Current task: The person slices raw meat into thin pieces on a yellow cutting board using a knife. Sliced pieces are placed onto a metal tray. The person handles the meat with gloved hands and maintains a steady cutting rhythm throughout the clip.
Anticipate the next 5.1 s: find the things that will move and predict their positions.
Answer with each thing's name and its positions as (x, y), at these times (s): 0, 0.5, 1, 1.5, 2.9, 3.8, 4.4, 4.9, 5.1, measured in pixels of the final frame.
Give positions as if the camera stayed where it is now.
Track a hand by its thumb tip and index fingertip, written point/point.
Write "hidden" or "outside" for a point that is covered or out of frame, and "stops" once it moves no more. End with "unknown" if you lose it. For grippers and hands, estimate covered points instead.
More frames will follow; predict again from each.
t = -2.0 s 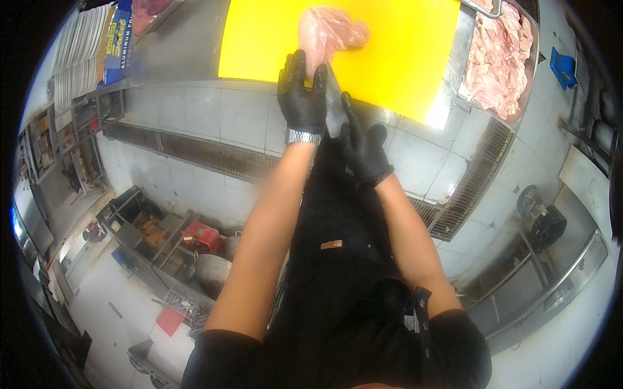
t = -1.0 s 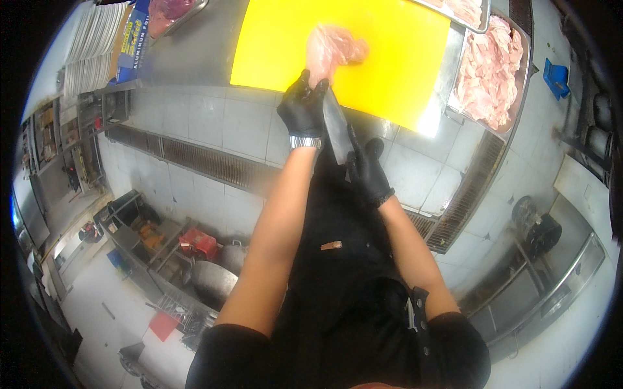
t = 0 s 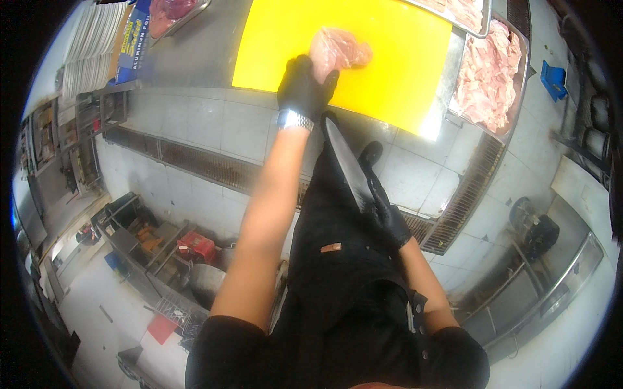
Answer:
raw chicken breast: (336, 52) (328, 60) stops
large chef's knife: (353, 175) (368, 183) (358, 145) (348, 119) (327, 106) (348, 126) (334, 118) stops
left hand: (334, 72)/(314, 68) (300, 70)/(292, 54) (311, 65)/(301, 68) (318, 69)/(307, 77) (315, 68)/(309, 72) (312, 67)/(302, 65) (313, 69)/(303, 70) (311, 72)/(301, 60) (308, 73)/(310, 45)
right hand: (372, 206)/(371, 181) (384, 220)/(387, 191) (372, 189)/(378, 156) (356, 168)/(364, 132) (350, 151)/(347, 125) (359, 159)/(364, 134) (344, 162)/(352, 129) (341, 169)/(357, 139) (343, 166)/(354, 137)

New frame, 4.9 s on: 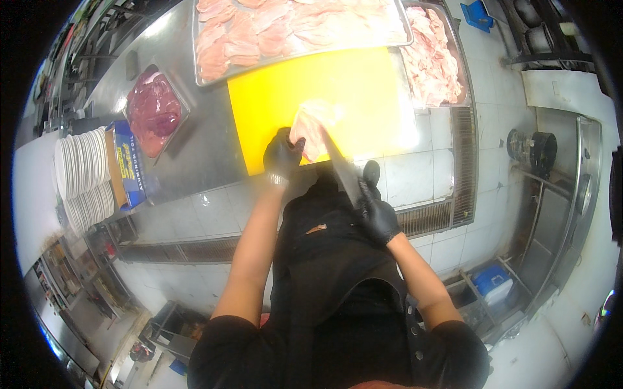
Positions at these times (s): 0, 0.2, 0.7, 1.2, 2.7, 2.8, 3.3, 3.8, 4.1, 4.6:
large chef's knife: (344, 170) (341, 167) (329, 149) (320, 134) (323, 148) (323, 148) (322, 148) (324, 156) (335, 164) (331, 168)
left hand: (303, 140)/(290, 133) (303, 142)/(293, 119) (295, 117)/(289, 113) (294, 115)/(289, 116) (305, 144)/(292, 120) stops
right hand: (362, 202)/(363, 175) (362, 199)/(360, 174) (355, 180)/(347, 155) (347, 155)/(335, 133) (343, 178)/(340, 153) (343, 177)/(340, 152) (340, 180)/(339, 152) (343, 192)/(342, 165) (353, 198)/(352, 172) (352, 199)/(348, 171)

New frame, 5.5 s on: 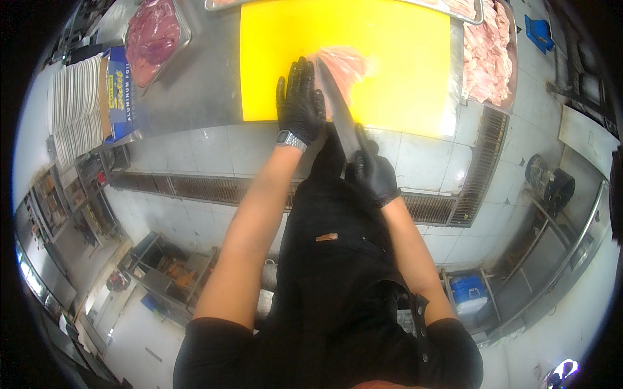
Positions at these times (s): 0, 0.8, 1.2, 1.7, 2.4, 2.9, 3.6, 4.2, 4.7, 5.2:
large chef's knife: (340, 115) (338, 108) (333, 107) (333, 115) (331, 104) (331, 113) (326, 113) (324, 109) (322, 113) (324, 139)
right hand: (359, 157)/(360, 127) (360, 148)/(356, 118) (351, 142)/(348, 113) (349, 151)/(348, 119) (348, 134)/(346, 106) (345, 146)/(347, 114) (343, 147)/(341, 119) (337, 143)/(337, 114) (335, 145)/(335, 117) (338, 165)/(335, 140)

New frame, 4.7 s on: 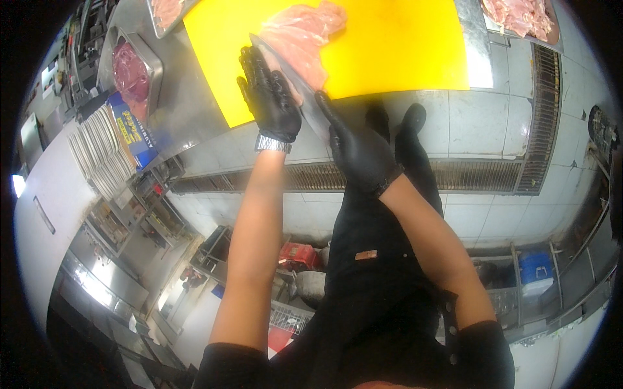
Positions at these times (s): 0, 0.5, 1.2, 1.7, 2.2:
large chef's knife: (305, 96) (323, 124) (320, 122) (320, 124) (338, 127)
left hand: (280, 75)/(257, 48) (286, 74)/(257, 51) (263, 67)/(250, 58) (273, 92)/(262, 73) (265, 65)/(254, 63)
right hand: (333, 131)/(322, 96) (347, 153)/(337, 122) (350, 159)/(340, 120) (354, 161)/(343, 120) (374, 177)/(366, 136)

